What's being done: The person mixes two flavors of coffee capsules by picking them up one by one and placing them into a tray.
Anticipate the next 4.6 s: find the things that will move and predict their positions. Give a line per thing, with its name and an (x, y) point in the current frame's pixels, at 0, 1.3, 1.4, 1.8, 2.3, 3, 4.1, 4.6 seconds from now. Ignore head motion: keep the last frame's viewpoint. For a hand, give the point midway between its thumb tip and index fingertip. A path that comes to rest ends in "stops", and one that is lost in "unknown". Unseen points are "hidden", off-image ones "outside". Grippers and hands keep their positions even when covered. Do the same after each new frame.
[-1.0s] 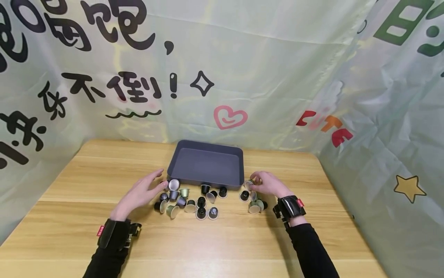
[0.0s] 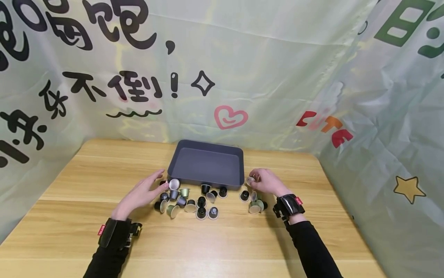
olive green coffee capsule: (252, 180) (235, 171) (235, 172) (233, 175) (234, 175) stops
black coffee capsule: (164, 184) (164, 184) (164, 184) (164, 184) (164, 184) (164, 184) (162, 187) (154, 188)
left hand: (168, 177) (168, 179) (168, 180) (167, 181) (169, 182) (169, 184) (167, 188) (162, 190)
right hand: (254, 182) (237, 170) (236, 171) (235, 174) (235, 175) (247, 170) (258, 171) (258, 172)

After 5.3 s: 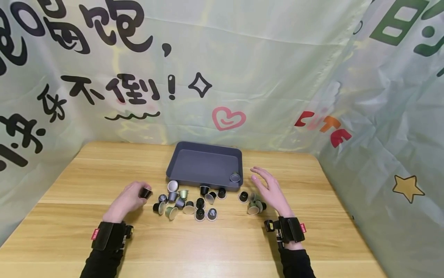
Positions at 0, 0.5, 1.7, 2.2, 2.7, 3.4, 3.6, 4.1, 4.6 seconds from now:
black coffee capsule: (145, 193) (146, 190) (151, 179) (160, 173) (170, 169) (188, 177) stops
left hand: (150, 197) (151, 193) (157, 180) (166, 174) (177, 170) (173, 165) (166, 170) (161, 179) (160, 179)

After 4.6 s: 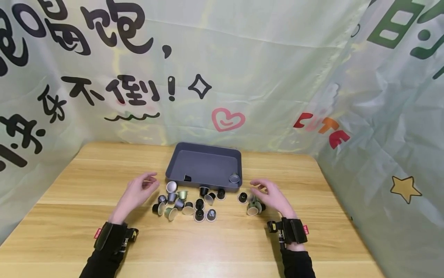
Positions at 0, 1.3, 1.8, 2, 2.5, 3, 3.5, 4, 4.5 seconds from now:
olive green coffee capsule: (254, 198) (254, 198) (254, 197) (254, 195) (254, 188) (255, 176) (251, 164) (245, 155) (234, 158)
right hand: (255, 188) (253, 197) (253, 197) (254, 195) (256, 189) (256, 175) (251, 163) (244, 155) (234, 159)

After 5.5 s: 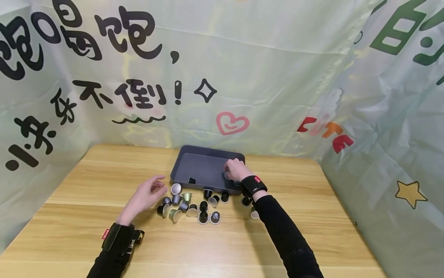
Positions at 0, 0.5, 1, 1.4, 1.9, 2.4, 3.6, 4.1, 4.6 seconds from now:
black coffee capsule: (176, 188) (176, 188) (176, 188) (176, 188) (176, 188) (176, 188) (179, 189) (171, 191) (167, 190)
left hand: (168, 184) (169, 185) (169, 186) (171, 188) (173, 191) (179, 190) (184, 192) (180, 192) (173, 192)
right hand: (230, 173) (229, 173) (232, 173) (248, 179) (251, 184) stops

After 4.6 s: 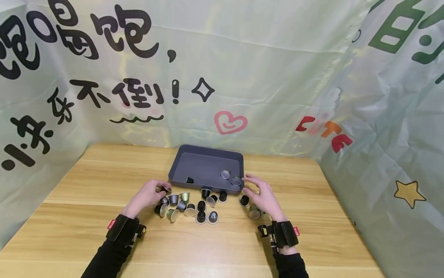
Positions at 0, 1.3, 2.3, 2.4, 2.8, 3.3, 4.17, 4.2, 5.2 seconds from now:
black coffee capsule: (165, 190) (162, 178) (175, 165) (177, 165) (182, 163) (194, 175) stops
left hand: (171, 192) (168, 180) (183, 168) (185, 166) (188, 162) (178, 174) (176, 192) (176, 193) (178, 195)
right hand: (246, 185) (246, 185) (245, 186) (245, 186) (246, 185) (247, 186) (248, 186) (248, 186) (248, 196)

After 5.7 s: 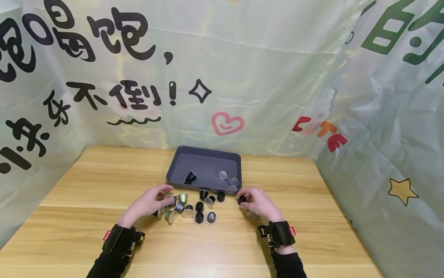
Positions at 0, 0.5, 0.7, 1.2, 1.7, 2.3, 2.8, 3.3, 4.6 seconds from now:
black coffee capsule: (241, 200) (241, 202) (240, 201) (239, 196) (241, 189) (237, 170) (230, 165) (230, 170) (232, 169)
right hand: (243, 203) (242, 204) (242, 203) (240, 197) (241, 190) (238, 170) (231, 164) (233, 161) (244, 180)

